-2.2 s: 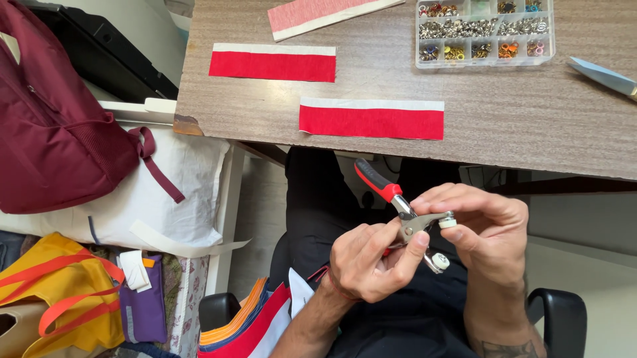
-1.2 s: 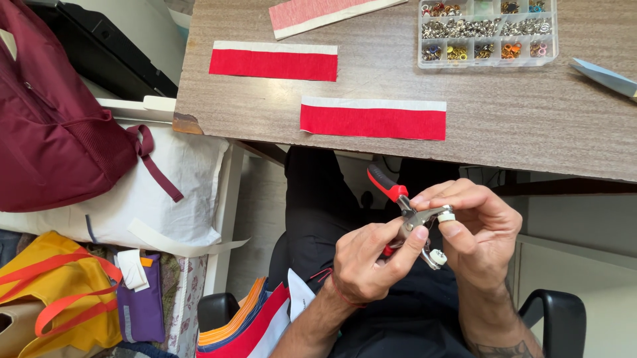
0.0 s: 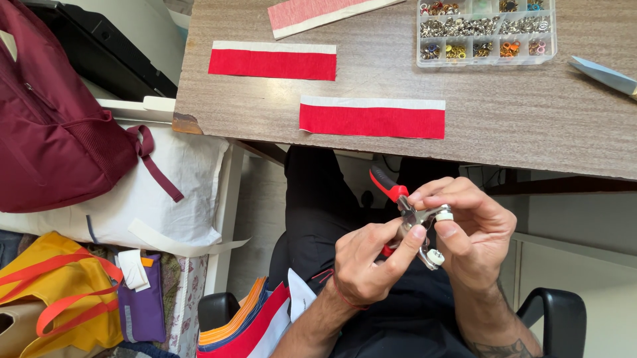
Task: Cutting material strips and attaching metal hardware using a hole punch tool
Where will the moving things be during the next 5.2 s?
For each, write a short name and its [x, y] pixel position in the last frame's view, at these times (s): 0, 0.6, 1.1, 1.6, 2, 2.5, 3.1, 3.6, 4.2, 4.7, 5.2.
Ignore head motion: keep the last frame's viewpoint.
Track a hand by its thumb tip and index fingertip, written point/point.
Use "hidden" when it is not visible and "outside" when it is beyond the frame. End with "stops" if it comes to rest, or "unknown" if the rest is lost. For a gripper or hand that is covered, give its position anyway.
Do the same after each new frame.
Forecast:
red-handled snap pliers: [409, 220] [409, 217] [404, 214] [380, 210] [372, 202] [359, 195] [350, 200] [339, 194] [335, 191] [334, 185] [335, 183]
red fabric strip with white edge: [372, 118] [372, 118] [372, 118] [372, 118] [372, 118] [370, 118] [367, 113] [363, 127] [355, 126] [352, 120] [347, 117]
left hand: [411, 241]/[419, 231] [411, 236]/[415, 225] [405, 239]/[395, 212] [389, 228]/[382, 219] [314, 161]/[318, 161] [312, 109]/[299, 79] [310, 128]/[313, 125] [303, 142]/[303, 137] [294, 142]/[296, 138] stops
right hand: [440, 221]/[430, 205] [434, 221]/[426, 195] [416, 204]/[381, 195] [396, 311]/[365, 198] [359, 258]/[346, 191] [349, 237]/[332, 191] [337, 230]/[327, 193] [324, 221]/[318, 185] [319, 220]/[320, 202] [320, 208]/[321, 200] [323, 203]/[320, 196]

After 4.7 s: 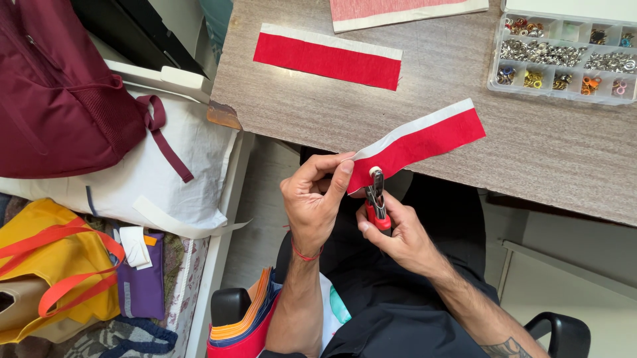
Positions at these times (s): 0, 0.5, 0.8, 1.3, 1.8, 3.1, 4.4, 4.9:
red-handled snap pliers: [376, 202] [376, 199] [375, 200] [377, 201] [378, 204] [393, 208] [390, 211] [388, 208]
red fabric strip with white edge: [415, 142] [410, 138] [410, 139] [415, 138] [423, 145] [430, 144] [417, 139] [416, 138]
left hand: [351, 162]/[352, 156] [348, 162]/[348, 155] [348, 163]/[349, 157] [349, 166]/[350, 161] [353, 166]/[354, 159] [370, 185]/[369, 180] [370, 188]/[367, 185] [380, 198]/[365, 171]
right hand: [359, 224]/[360, 215] [361, 219]/[358, 210] [361, 221]/[358, 212] [358, 218]/[353, 194] [366, 209]/[356, 184] [372, 212]/[376, 210] [363, 207]/[379, 211] [368, 206]/[384, 216]

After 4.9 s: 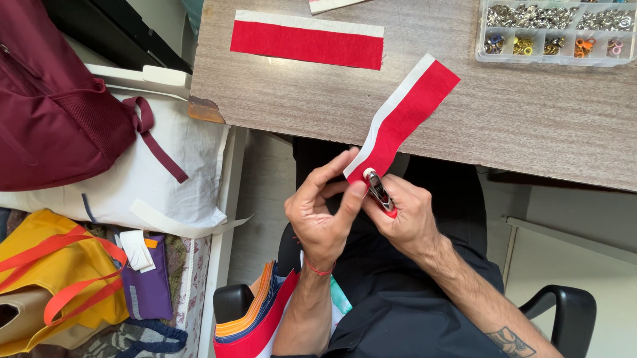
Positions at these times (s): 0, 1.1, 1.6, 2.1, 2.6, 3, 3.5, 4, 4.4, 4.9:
red-handled snap pliers: [379, 193] [419, 201] [451, 231] [463, 252] [470, 259] [473, 261] [474, 219] [473, 252] [466, 258] [470, 267]
red fabric strip with white edge: [400, 118] [406, 136] [423, 165] [418, 213] [419, 221] [426, 234] [401, 216] [434, 237] [433, 245] [435, 249]
left hand: [366, 183]/[349, 157] [443, 245]/[429, 183] [462, 294]/[503, 213] [487, 311]/[520, 230] [482, 284]/[484, 223] [477, 274]/[482, 230] [454, 296]/[408, 218] [452, 250]/[438, 245] [451, 253]/[439, 248] [438, 251]/[429, 245]
right hand: [359, 193]/[376, 202] [390, 200]/[394, 215] [409, 228]/[413, 230] [409, 248]/[418, 234] [402, 238]/[413, 234] [414, 237]/[427, 243] [435, 212]/[452, 221] [435, 235]/[448, 212] [428, 242]/[441, 211] [423, 248]/[437, 219]

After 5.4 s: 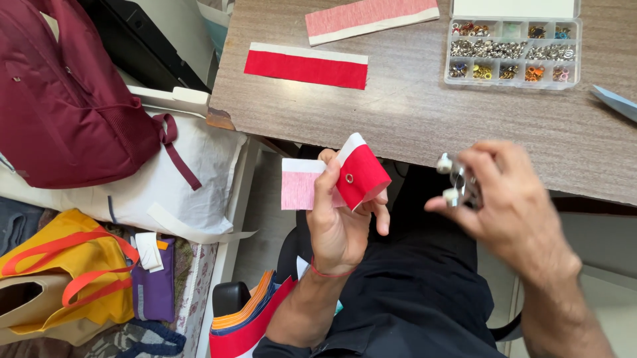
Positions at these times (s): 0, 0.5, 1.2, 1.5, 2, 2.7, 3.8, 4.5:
red-handled snap pliers: [462, 185] [486, 135] [467, 217] [442, 235] [413, 260] [433, 232] [412, 233] [424, 234]
red fabric strip with white edge: [346, 177] [358, 178] [367, 178] [360, 179] [356, 180] [358, 186] [380, 184] [376, 195]
left hand: [335, 164]/[343, 172] [343, 166]/[352, 172] [362, 173]/[369, 176] [353, 173]/[362, 177] [353, 168]/[359, 185] [362, 166]/[357, 187] [383, 174]/[383, 179] [408, 202]/[377, 179]
right hand: [428, 214]/[460, 159] [454, 159]/[494, 120] [454, 237]/[427, 214] [444, 240]/[422, 227] [423, 266]/[414, 268] [441, 237]/[401, 237] [401, 258]/[381, 218] [401, 248]/[404, 200]

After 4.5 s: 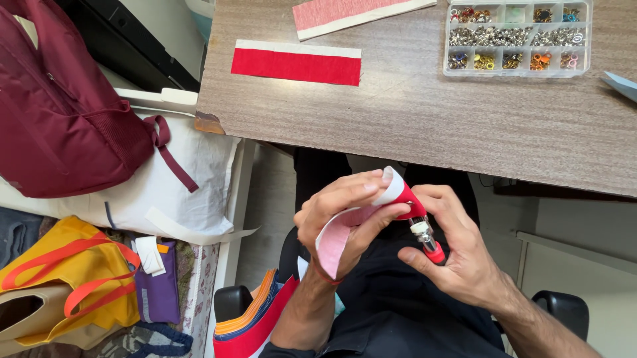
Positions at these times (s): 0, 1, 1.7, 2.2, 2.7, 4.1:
red-handled snap pliers: [426, 239] [425, 233] [440, 213] [437, 219] [430, 252] [427, 228]
red fabric strip with white edge: [373, 204] [368, 209] [436, 270] [450, 262] [403, 216] [410, 201]
left hand: [408, 209]/[374, 188] [401, 215]/[364, 204] [452, 341]/[453, 283] [445, 293]/[458, 286] [420, 226]/[370, 203] [415, 216]/[402, 211]
right hand: [402, 253]/[404, 203] [405, 239]/[422, 195] [397, 258]/[435, 223] [440, 232]/[433, 211] [399, 252]/[415, 218] [402, 213]/[408, 206]

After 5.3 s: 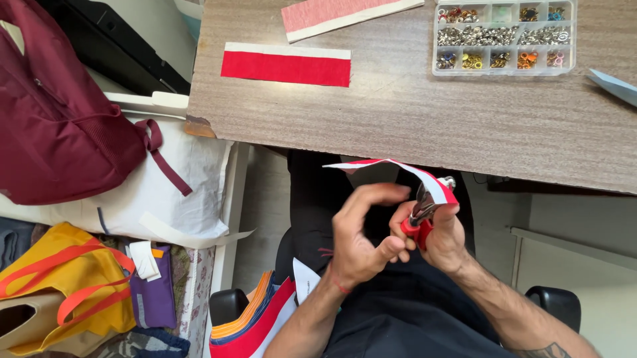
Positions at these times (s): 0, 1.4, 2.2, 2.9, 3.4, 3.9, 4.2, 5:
red-handled snap pliers: [421, 214] [423, 234] [427, 236] [439, 242] [495, 151] [508, 133] [507, 128] [544, 221]
red fabric strip with white edge: [403, 173] [398, 199] [409, 198] [387, 214] [370, 209] [371, 204] [406, 229] [385, 241]
left hand: [410, 245]/[398, 202] [467, 255]/[455, 220] [393, 222]/[392, 227] [346, 210]/[347, 221] [338, 198]/[338, 215] [344, 194]/[346, 213] [385, 230]/[377, 236] [374, 238]/[402, 240]
right hand: [464, 208]/[399, 238] [443, 237]/[415, 253] [406, 260]/[393, 218] [414, 268]/[409, 207] [470, 177]/[502, 130] [483, 146]/[514, 114] [484, 144]/[513, 108] [510, 240]/[485, 189]

